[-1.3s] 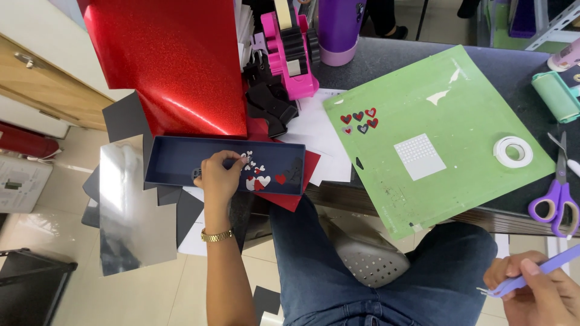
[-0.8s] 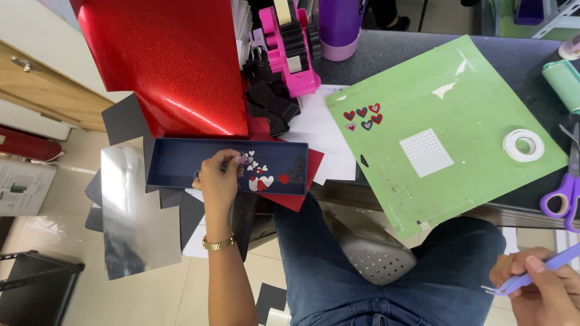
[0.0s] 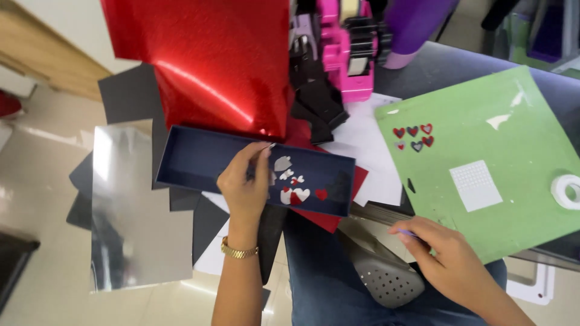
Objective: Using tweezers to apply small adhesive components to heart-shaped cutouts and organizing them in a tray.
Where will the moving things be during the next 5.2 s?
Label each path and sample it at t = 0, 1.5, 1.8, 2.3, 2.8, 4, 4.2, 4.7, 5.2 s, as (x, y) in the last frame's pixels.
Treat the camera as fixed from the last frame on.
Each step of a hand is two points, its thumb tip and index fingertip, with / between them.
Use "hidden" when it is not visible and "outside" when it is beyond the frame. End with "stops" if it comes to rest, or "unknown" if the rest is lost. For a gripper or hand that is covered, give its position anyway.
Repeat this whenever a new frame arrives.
purple tweezers: (407, 233) (337, 194) (337, 192) (336, 189) (341, 184) (332, 187) (341, 184) (437, 216) (455, 211)
silver heart cutout: (271, 146) (250, 141) (252, 140) (252, 141) (253, 141) (254, 143) (253, 143) (354, 193) (366, 220)
black heart cutout: hidden hidden hidden hidden hidden hidden hidden (401, 222) (424, 211)
left hand: (265, 149)/(265, 145) (253, 146)/(242, 132) (258, 146)/(246, 131) (260, 148)/(244, 132) (262, 149)/(246, 133) (262, 150)/(248, 133) (264, 150)/(248, 133) (362, 207)/(359, 186) (371, 231)/(360, 211)
right hand: (403, 237)/(390, 235) (342, 202)/(339, 190) (344, 199)/(338, 188) (341, 196)/(335, 186) (340, 193)/(336, 190) (333, 187)/(332, 185) (333, 189)/(330, 187) (405, 224)/(397, 222) (430, 216)/(428, 222)

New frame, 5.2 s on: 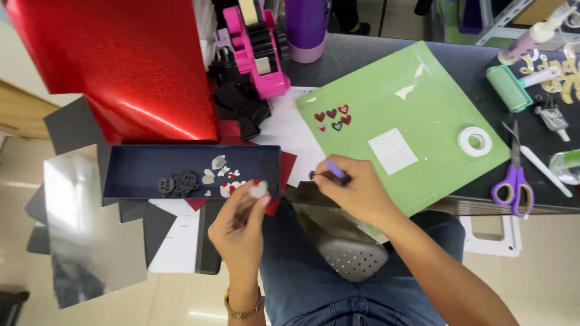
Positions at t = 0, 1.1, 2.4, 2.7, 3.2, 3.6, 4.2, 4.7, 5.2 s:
purple tweezers: (336, 170) (259, 175) (345, 196) (416, 261) (465, 264) (488, 270) (494, 280) (501, 285) (499, 286)
silver heart cutout: (259, 189) (216, 229) (253, 236) (365, 248) (417, 260) (438, 263) (449, 275) (451, 284) (455, 285)
small black heart cutout: hidden hidden hidden hidden hidden hidden (457, 277) (463, 287) (457, 290)
left hand: (266, 198)/(252, 183) (219, 231)/(203, 225) (263, 240)/(246, 237) (376, 258)/(365, 250) (434, 272)/(426, 266) (455, 280)/(450, 272) (457, 289)/(457, 272) (455, 291)/(460, 275) (461, 294)/(467, 281)
right hand: (318, 178)/(318, 184) (260, 174)/(253, 171) (319, 209)/(316, 205) (378, 258)/(373, 254) (423, 267)/(432, 267) (447, 271)/(456, 270) (453, 281)/(461, 275) (469, 290)/(468, 280) (460, 289)/(466, 282)

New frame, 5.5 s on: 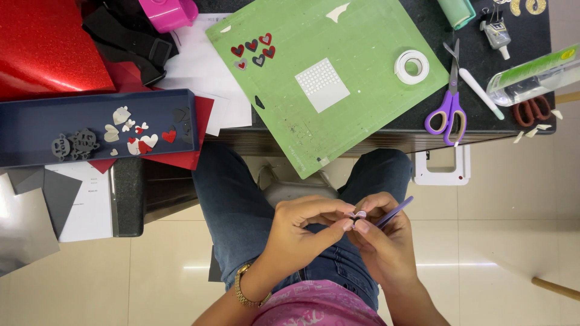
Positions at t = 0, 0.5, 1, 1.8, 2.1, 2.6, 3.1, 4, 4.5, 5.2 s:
purple tweezers: (393, 213) (391, 208) (410, 207) (414, 197) (411, 196) (401, 171) (373, 97) (361, 89) (374, 99) (468, 213)
silver heart cutout: (357, 216) (350, 207) (332, 143) (332, 138) stops
small black heart cutout: (354, 220) hidden hidden hidden hidden (330, 132) hidden hidden hidden (385, 173)
left hand: (348, 221)/(354, 210) (348, 212)/(350, 204) (332, 146)/(335, 139) (369, 195)/(375, 180) (373, 192)/(366, 188) (331, 133)/(331, 129) (339, 56)/(341, 49) (346, 58)/(349, 57) (346, 56)/(351, 54) (382, 178)/(395, 164)
right hand: (358, 222)/(364, 213) (356, 208)/(350, 208) (382, 199)/(375, 195) (393, 182)/(393, 191) (392, 181)/(390, 186) (403, 165)/(384, 155) (359, 96)/(360, 86) (349, 83)/(347, 79) (359, 96)/(359, 90) (443, 215)/(444, 197)

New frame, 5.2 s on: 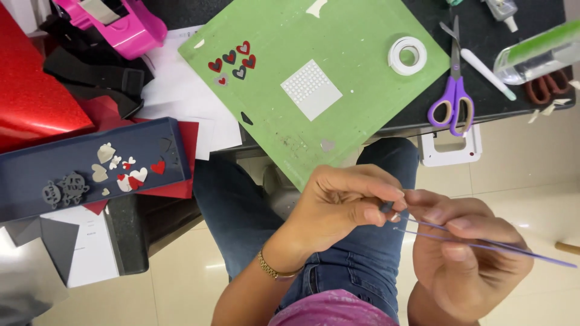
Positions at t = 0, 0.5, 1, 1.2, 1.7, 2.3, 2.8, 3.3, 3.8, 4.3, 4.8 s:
purple tweezers: (485, 245) outside outside outside outside outside outside outside outside outside outside
small black heart cutout: (386, 207) (402, 284) (422, 301) (414, 293) (404, 269) (426, 296) (430, 299) (427, 299) (429, 299) (427, 299) (422, 295)
white adhesive dot: hidden (400, 270) (426, 303) (419, 293) (409, 270) (431, 298) (434, 300) (431, 300) (433, 299) (430, 299) (426, 297)
left hand: (383, 214)/(396, 196) (398, 294)/(413, 273) (419, 309)/(433, 290) (413, 299)/(422, 286) (400, 275)/(412, 261) (426, 299)/(433, 288) (431, 306)/(437, 292) (426, 305)/(432, 290) (430, 302)/(438, 290) (428, 301)/(438, 290) (421, 300)/(429, 285)
right hand: (455, 246)/(455, 225) (463, 317)/(471, 304) outside outside outside (439, 320)/(453, 315) (430, 299)/(445, 300) (429, 302)/(445, 303) (434, 299)/(445, 300) (430, 299)/(441, 302) (422, 307)/(446, 307)

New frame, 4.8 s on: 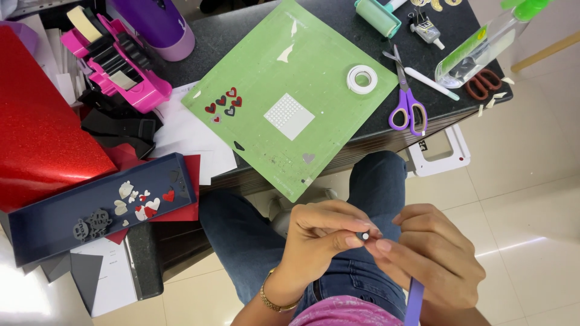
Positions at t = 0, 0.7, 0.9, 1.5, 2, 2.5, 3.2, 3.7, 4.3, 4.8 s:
purple tweezers: (415, 299) (407, 283) (404, 277) (399, 269) (407, 272) (409, 265) (401, 269) (411, 266) (417, 250) (429, 291)
small black heart cutout: (362, 235) (365, 225) (363, 220) (367, 214) (366, 219) (365, 217) (364, 215) (365, 219) (361, 218) (313, 256)
white adhesive dot: (365, 236) hidden hidden hidden (367, 219) hidden hidden hidden hidden hidden
left hand: (361, 239)/(367, 228) (364, 228)/(370, 216) (363, 224)/(366, 213) (368, 221)/(366, 211) (366, 225)/(361, 218) (363, 222)/(360, 222) (365, 223)/(356, 220) (361, 223)/(354, 225) (357, 218)/(349, 216) (317, 244)/(313, 226)
right hand: (365, 247)/(380, 240) (370, 229)/(375, 222) (367, 222)/(375, 216) (374, 213)/(375, 214) (369, 222)/(380, 210) (364, 218)/(375, 208) (367, 217)/(373, 211) (367, 218)/(372, 214) (368, 218)/(369, 213) (373, 275)/(378, 274)

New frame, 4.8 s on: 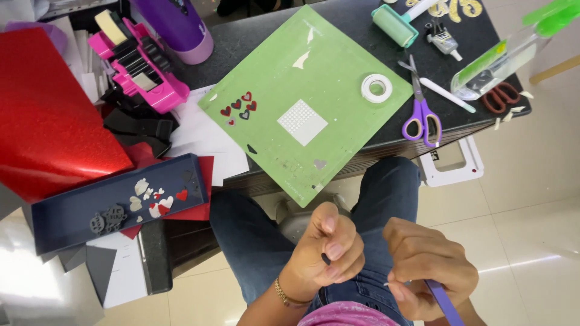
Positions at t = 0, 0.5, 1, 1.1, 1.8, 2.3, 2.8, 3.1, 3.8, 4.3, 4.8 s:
purple tweezers: (442, 301) (475, 281) (464, 242) (487, 238) (381, 242) (379, 242) (384, 238) (448, 204) (462, 202) (450, 199) (436, 201)
silver heart cutout: (320, 164) (320, 164) (320, 164) (320, 164) (320, 164) (320, 164) (320, 164) (320, 164) (322, 164) (353, 192) (405, 240)
small black heart cutout: (326, 259) (310, 251) (308, 248) (310, 249) hidden hidden (345, 266) (404, 206) (416, 202) (404, 191) (390, 199)
left hand: (330, 248)/(327, 230) (319, 237)/(308, 225) (309, 235)/(306, 217) (311, 236)/(308, 218) (339, 264)/(333, 248) (336, 266)/(333, 251) (335, 241)/(339, 219) (298, 174)/(296, 159) (319, 171)/(318, 161) (398, 229)/(403, 225) (401, 254)/(405, 245)
right hand: (386, 281)/(391, 280) (431, 269)/(418, 277) (410, 261)/(423, 221) (460, 235)/(420, 260) (379, 242)/(369, 247) (371, 244)/(369, 249) (375, 243)/(371, 244) (437, 202)/(434, 207) (451, 200)/(448, 205) (441, 195)/(436, 201) (427, 199)/(425, 209)

